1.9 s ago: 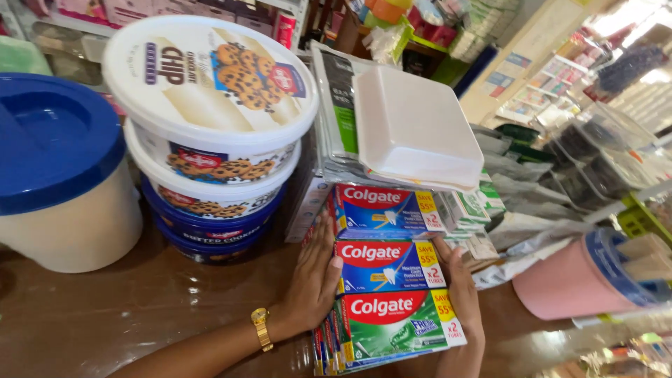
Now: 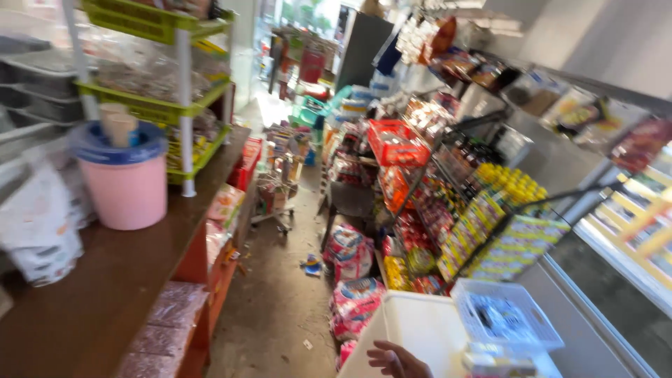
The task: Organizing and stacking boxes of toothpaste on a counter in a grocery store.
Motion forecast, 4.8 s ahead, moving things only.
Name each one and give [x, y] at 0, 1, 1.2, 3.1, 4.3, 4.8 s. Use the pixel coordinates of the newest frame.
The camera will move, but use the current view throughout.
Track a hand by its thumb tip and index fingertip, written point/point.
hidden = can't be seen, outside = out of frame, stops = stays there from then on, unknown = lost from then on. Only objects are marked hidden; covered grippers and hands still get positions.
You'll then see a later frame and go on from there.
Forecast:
right hand: [390, 354]/[378, 345] outside outside outside outside outside

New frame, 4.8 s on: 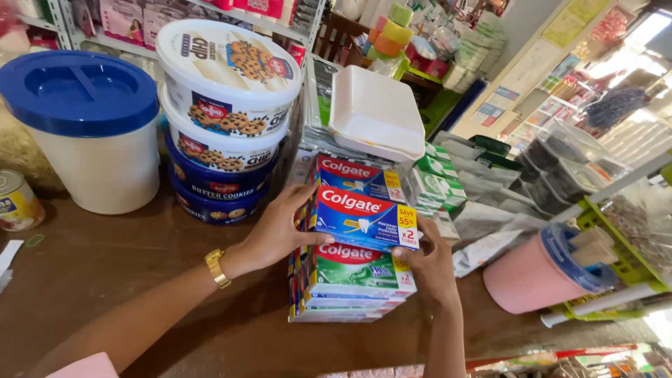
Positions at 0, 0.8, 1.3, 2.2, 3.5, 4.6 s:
left hand: [333, 242]/[322, 184] [315, 235]/[320, 188] [322, 233]/[322, 191] [325, 227]/[324, 186] [330, 230]/[321, 186] [299, 230]/[307, 211]
right hand: [392, 253]/[410, 213] [405, 243]/[412, 225] [426, 245]/[413, 242] [434, 236]/[413, 228] [433, 234]/[409, 229] [475, 301]/[437, 281]

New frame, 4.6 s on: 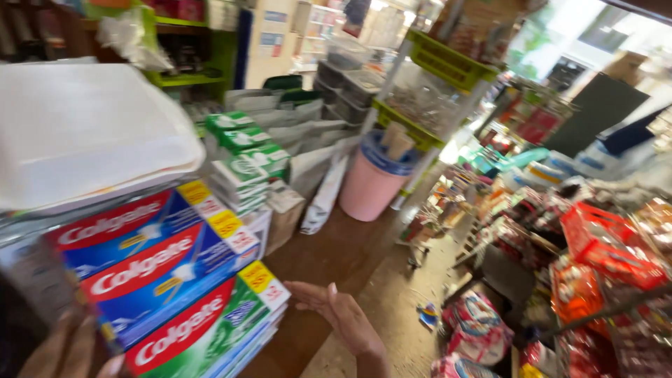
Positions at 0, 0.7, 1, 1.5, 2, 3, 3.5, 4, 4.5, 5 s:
right hand: [336, 282]/[295, 282] outside outside outside outside outside outside outside outside outside

